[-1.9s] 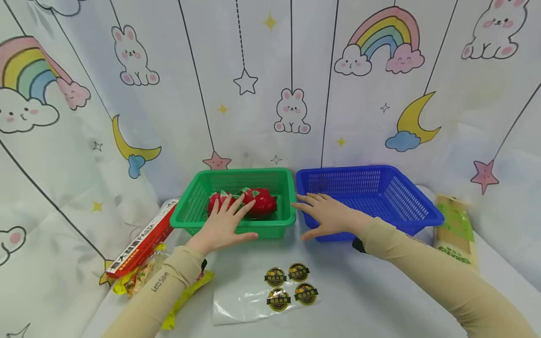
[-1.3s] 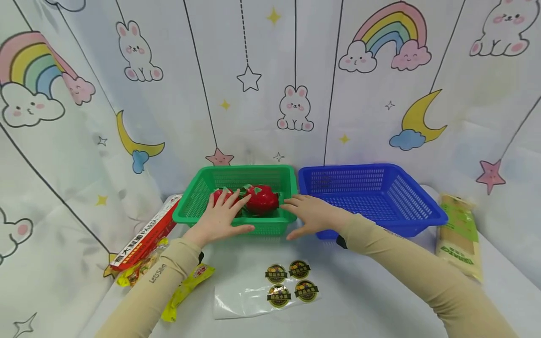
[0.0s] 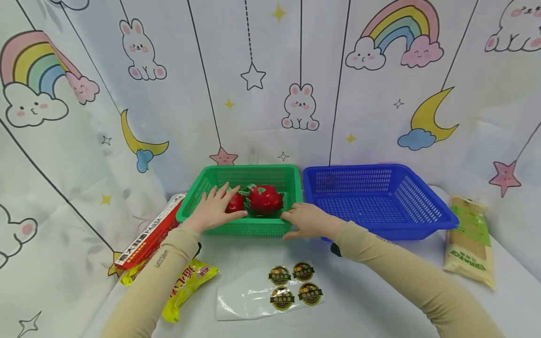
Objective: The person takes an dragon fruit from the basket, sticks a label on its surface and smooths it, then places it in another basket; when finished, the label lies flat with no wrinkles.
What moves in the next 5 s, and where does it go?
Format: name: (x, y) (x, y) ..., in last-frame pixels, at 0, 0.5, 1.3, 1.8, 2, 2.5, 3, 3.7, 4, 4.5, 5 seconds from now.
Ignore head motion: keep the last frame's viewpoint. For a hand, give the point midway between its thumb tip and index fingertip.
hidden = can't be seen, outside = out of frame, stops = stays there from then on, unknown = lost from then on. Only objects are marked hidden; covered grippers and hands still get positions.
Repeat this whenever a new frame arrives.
left hand: (243, 200) (241, 195) (240, 183) (245, 178) (245, 179) (243, 188) (242, 193) (243, 199) (239, 203) stops

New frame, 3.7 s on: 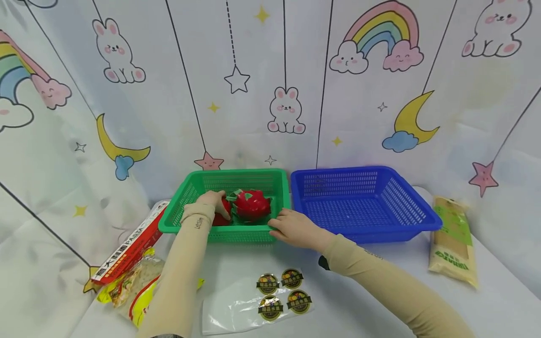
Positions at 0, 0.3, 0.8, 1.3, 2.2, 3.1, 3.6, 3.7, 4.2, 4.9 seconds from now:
red dragon fruit: (220, 212) (218, 211) (217, 212) (216, 211) (210, 210) (214, 203) (223, 211) (224, 211) (232, 215) (259, 216)
left hand: (229, 205) (225, 209) (225, 211) (223, 213) (221, 205) (229, 196) (238, 203) (238, 203) (244, 208) (264, 213)
right hand: (272, 233) (272, 233) (272, 233) (272, 233) (272, 235) (269, 234) (261, 224) (261, 224) (260, 222) (272, 213)

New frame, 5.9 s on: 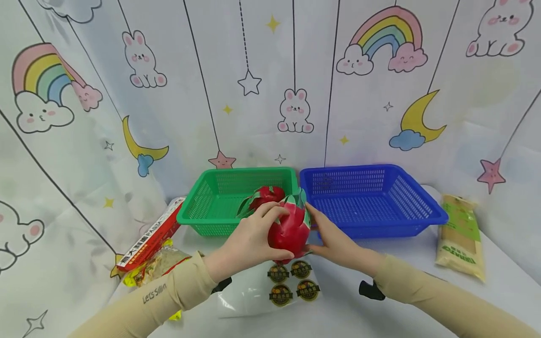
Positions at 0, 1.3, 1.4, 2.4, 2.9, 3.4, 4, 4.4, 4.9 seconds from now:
red dragon fruit: (288, 230) (307, 300) (309, 301) (312, 306) (312, 308) (317, 307) stops
white sticker backing sheet: (267, 292) (267, 292) (267, 292) (267, 292) (267, 292) (267, 292) (269, 281) (274, 262) (279, 249)
round black and gold label: (278, 273) (278, 273) (278, 273) (278, 273) (278, 273) (278, 273) (278, 273) (279, 253) (284, 238)
left hand: (293, 234) (313, 302) (315, 306) (319, 310) (306, 282) (270, 270) (270, 267) (270, 254) (276, 243)
right hand: (307, 226) (325, 290) (327, 295) (330, 301) (332, 299) (331, 284) (320, 266) (318, 261) (311, 250)

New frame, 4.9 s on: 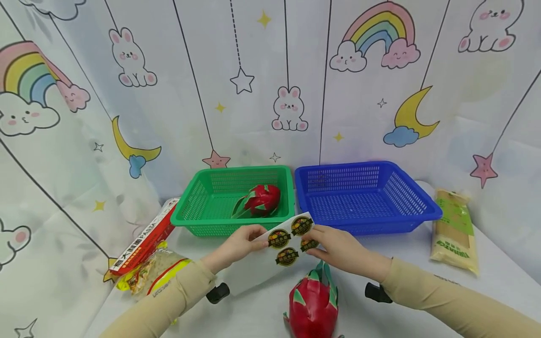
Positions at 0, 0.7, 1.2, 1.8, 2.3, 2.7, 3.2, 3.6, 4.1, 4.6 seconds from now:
white sticker backing sheet: (265, 256) (261, 268) (263, 272) (264, 269) (265, 272) (265, 279) stops
round black and gold label: (279, 238) (286, 240) (289, 242) (289, 241) (288, 243) (287, 245) (287, 246) (284, 246) (283, 254) (286, 254)
left hand: (271, 243) (282, 244) (286, 242) (285, 240) (284, 241) (284, 242) (284, 240) (280, 239) (279, 241) (276, 245)
right hand: (307, 250) (293, 236) (289, 237) (289, 236) (290, 238) (291, 239) (293, 240) (293, 241) (293, 251) (297, 251)

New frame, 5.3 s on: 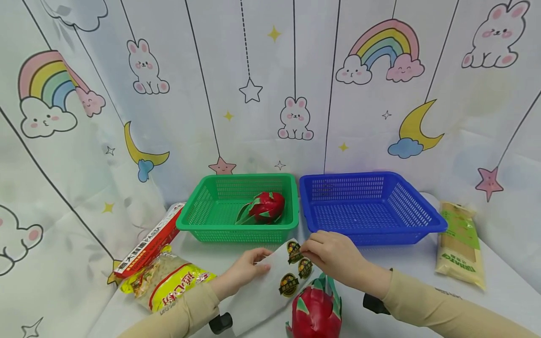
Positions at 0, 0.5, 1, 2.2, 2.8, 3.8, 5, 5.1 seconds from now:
white sticker backing sheet: (268, 291) (263, 294) (255, 296) (258, 291) (256, 297) stops
round black and gold label: (296, 257) (300, 256) (302, 258) (302, 259) (303, 258) (307, 257) stops
left hand: (275, 264) (263, 270) (252, 272) (251, 272) (254, 266) (307, 289) (320, 302) (319, 302)
right hand: (304, 256) (309, 255) (310, 257) (311, 258) (312, 258) (316, 257) stops

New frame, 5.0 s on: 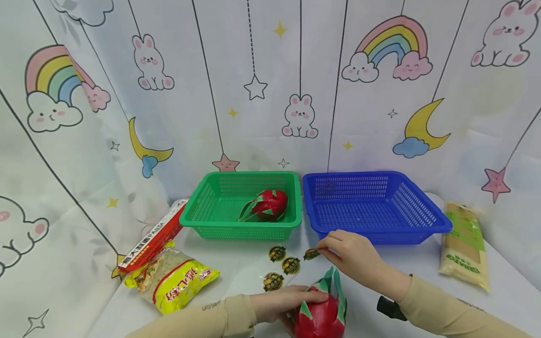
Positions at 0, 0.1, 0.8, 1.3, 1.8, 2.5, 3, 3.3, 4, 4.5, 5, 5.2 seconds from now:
red dragon fruit: (320, 313) (320, 312) (297, 305) (287, 274) (279, 249) (278, 241) (279, 244) (279, 245) (281, 245) (282, 244) stops
round black and gold label: (312, 253) (313, 253) (319, 248) (322, 251) (322, 259) (304, 260) (289, 261) (289, 258) stops
left hand: (322, 300) (321, 300) (303, 283) (287, 250) (272, 227) (269, 223) (271, 225) (271, 225) (272, 227) (271, 225) stops
right hand: (321, 253) (322, 253) (327, 248) (331, 250) (330, 257) (312, 258) (298, 258) (297, 255) (298, 251) (299, 244) (299, 239) (299, 237)

